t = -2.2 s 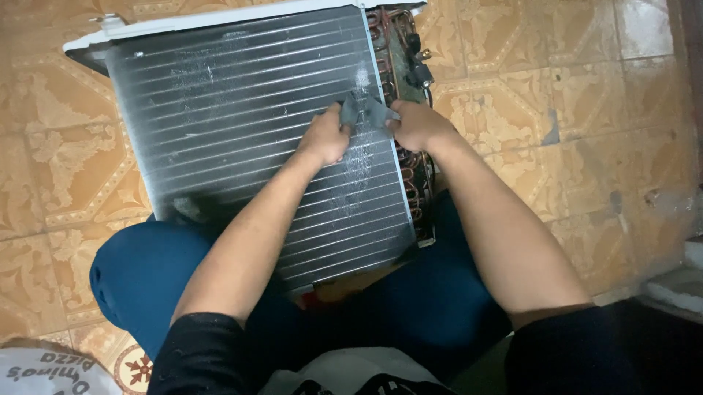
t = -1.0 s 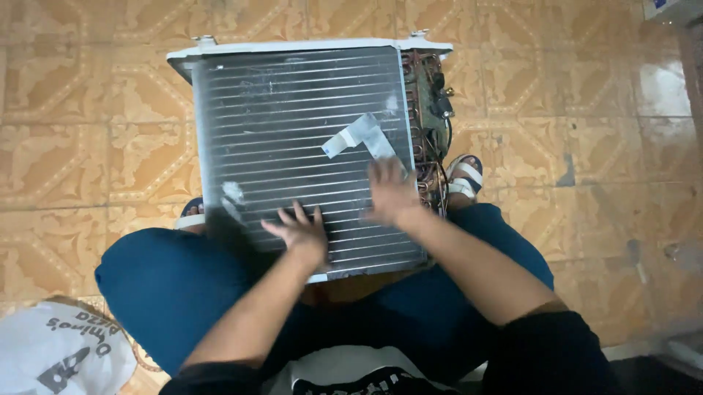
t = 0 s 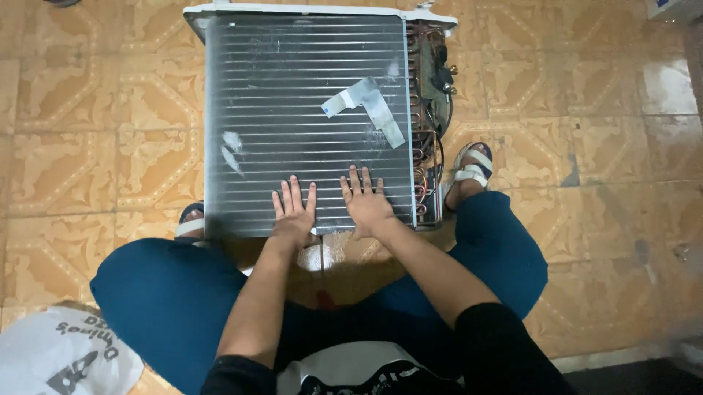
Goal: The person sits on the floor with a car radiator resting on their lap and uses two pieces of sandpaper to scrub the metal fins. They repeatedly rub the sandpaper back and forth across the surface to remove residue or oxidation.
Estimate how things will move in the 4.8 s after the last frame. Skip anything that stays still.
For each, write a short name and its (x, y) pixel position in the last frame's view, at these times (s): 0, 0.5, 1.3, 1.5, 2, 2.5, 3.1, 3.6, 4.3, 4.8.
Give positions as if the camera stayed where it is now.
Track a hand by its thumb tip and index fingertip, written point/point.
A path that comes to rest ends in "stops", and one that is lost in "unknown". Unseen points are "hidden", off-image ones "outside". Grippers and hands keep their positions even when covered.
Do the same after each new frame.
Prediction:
air conditioner unit with finned coil: (321, 123) (325, 113) (315, 125) (315, 130) (315, 133) (305, 127) (304, 131) (305, 133) (299, 139) (305, 142)
left hand: (312, 239)/(310, 184) (303, 234)/(307, 175) (228, 165)/(231, 158) (195, 177)/(197, 168) (164, 219)/(169, 212) (181, 185)/(183, 188) (199, 185)/(184, 181) (209, 213)/(197, 190) (203, 218)/(201, 195) (211, 216)/(193, 212)
right hand: (361, 232)/(342, 176) (353, 232)/(342, 173) (359, 221)/(352, 188) (370, 222)/(359, 190) (389, 199)/(415, 196) (404, 180)/(416, 190) (401, 193)/(413, 184) (398, 197)/(412, 181) (400, 197)/(404, 192) (406, 202)/(409, 199)

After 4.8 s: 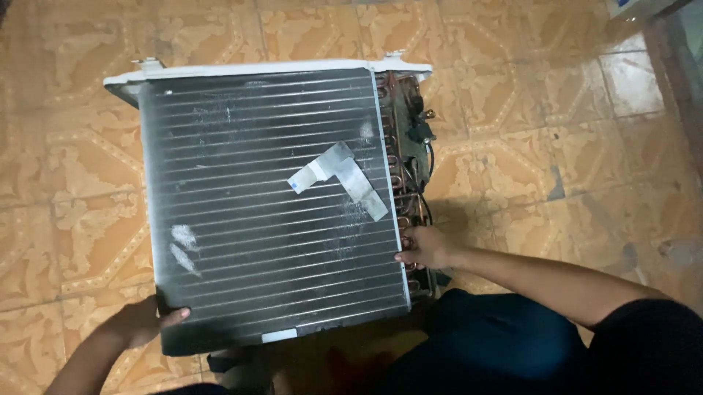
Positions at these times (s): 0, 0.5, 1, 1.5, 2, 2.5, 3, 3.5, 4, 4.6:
gray metal strip with blue mark: (316, 170) (316, 170) (327, 165) (328, 151) (348, 159) (346, 164) (349, 163) (351, 164) (329, 158) (352, 165)
plain gray metal strip: (360, 188) (360, 188) (368, 188) (400, 144) (391, 142) (382, 144) (379, 143) (376, 142) (382, 143) (383, 142)
left hand: (186, 313)/(164, 308) (271, 217)/(254, 212) (323, 178)/(311, 163) (328, 162)/(324, 149) (352, 156)/(351, 158) (352, 158)/(350, 159) (355, 159)/(354, 155) (355, 160)/(355, 151) (328, 149)/(332, 143) (354, 156)/(360, 156)
right hand: (401, 260)/(403, 255) (386, 210)/(401, 219) (369, 188)/(373, 183) (382, 139)/(391, 145) (384, 143)/(391, 146) (381, 148)/(388, 147) (377, 148)/(385, 141) (372, 151)/(379, 144) (382, 146)/(388, 146) (383, 147)/(390, 146)

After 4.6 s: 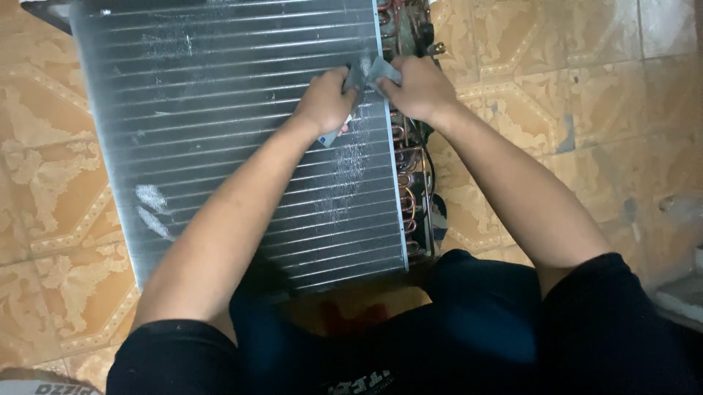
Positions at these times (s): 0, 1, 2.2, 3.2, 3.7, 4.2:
gray metal strip with blue mark: (345, 105) (350, 104) (343, 101) (329, 98) (345, 104) (340, 109)
left hand: (349, 93)/(355, 94) (355, 93)/(358, 84) (346, 92)/(351, 94) (330, 90)/(333, 90) (349, 98)/(350, 98) (344, 102)/(347, 102)

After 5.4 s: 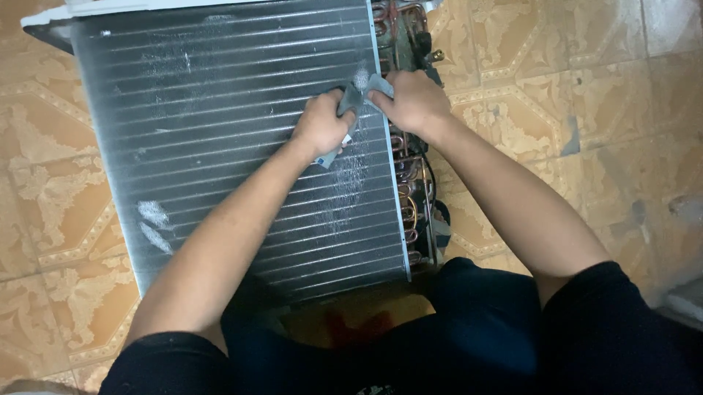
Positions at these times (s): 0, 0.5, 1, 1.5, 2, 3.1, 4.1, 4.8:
gray metal strip with blue mark: (344, 120) (347, 119) (349, 105) (350, 106) (351, 104) (351, 103) (327, 96) (324, 124)
plain gray metal strip: (379, 91) (374, 87) (370, 89) (371, 88) (371, 88) (369, 89) (366, 80) (368, 97)
left hand: (344, 115)/(347, 111) (346, 116)/(350, 116) (346, 114)/(348, 108) (346, 114)/(351, 109) (347, 112)/(345, 98) (346, 113)/(345, 100) (328, 85)/(328, 78) (330, 116)/(334, 114)
right hand: (375, 94)/(392, 98) (374, 92)/(391, 95) (370, 96)/(388, 99) (372, 95)/(386, 99) (373, 96)/(385, 103) (372, 94)/(384, 105) (371, 77)/(381, 89) (366, 95)/(381, 100)

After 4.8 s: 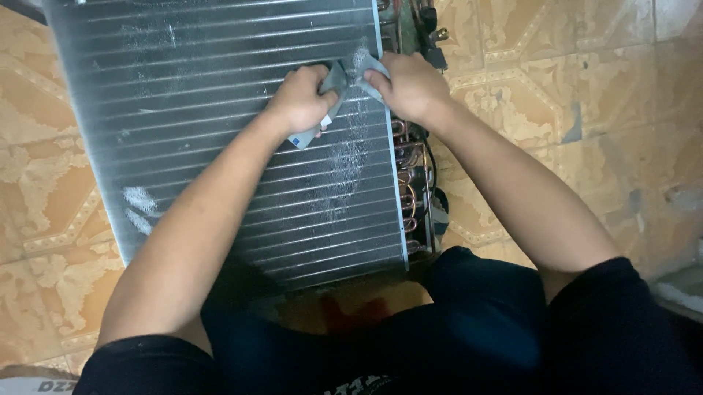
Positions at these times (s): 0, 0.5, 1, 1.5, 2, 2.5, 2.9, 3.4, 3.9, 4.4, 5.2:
plain gray metal strip: (372, 76) (368, 78) (365, 79) (364, 79) (362, 78) (361, 75) (362, 74) (363, 73) (358, 70) (358, 63) (363, 78)
right hand: (370, 73)/(386, 79) (365, 76)/(381, 83) (363, 79)/(379, 79) (365, 78)/(379, 76) (365, 79)/(379, 82) (364, 77)/(378, 80) (363, 77)/(378, 84) (365, 75)/(380, 84) (359, 76)/(377, 79) (358, 61)/(368, 75) (364, 78)/(376, 80)

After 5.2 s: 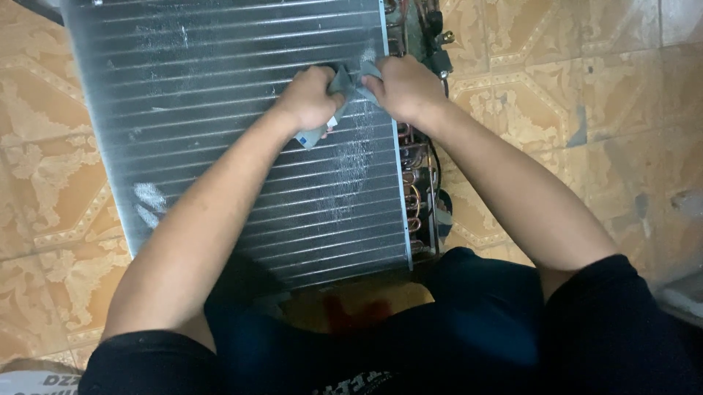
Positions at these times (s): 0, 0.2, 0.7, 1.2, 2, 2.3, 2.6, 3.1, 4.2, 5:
gray metal strip with blue mark: (331, 105) (332, 108) (335, 108) (331, 112) (237, 158) (228, 143) (261, 146) (257, 116) (336, 109) (337, 108)
plain gray metal strip: (369, 79) (368, 79) (367, 77) (378, 70) (398, 30) (402, 3) (407, 28) (396, 42) (384, 73) (379, 75)
left hand: (337, 100)/(339, 99) (339, 101)/(341, 100) (339, 103)/(342, 101) (335, 104)/(338, 102) (238, 143)/(239, 139) (233, 128)/(232, 124) (267, 130)/(265, 133) (254, 112)/(259, 96) (346, 97)/(344, 95) (345, 98)/(342, 96)
right hand: (370, 79)/(382, 81) (371, 79)/(381, 80) (368, 79)/(381, 79) (377, 67)/(391, 79) (400, 15)/(411, 40) outside/(405, 5) (411, 18)/(413, 15) (408, 41)/(398, 25) (381, 72)/(391, 83) (376, 72)/(386, 85)

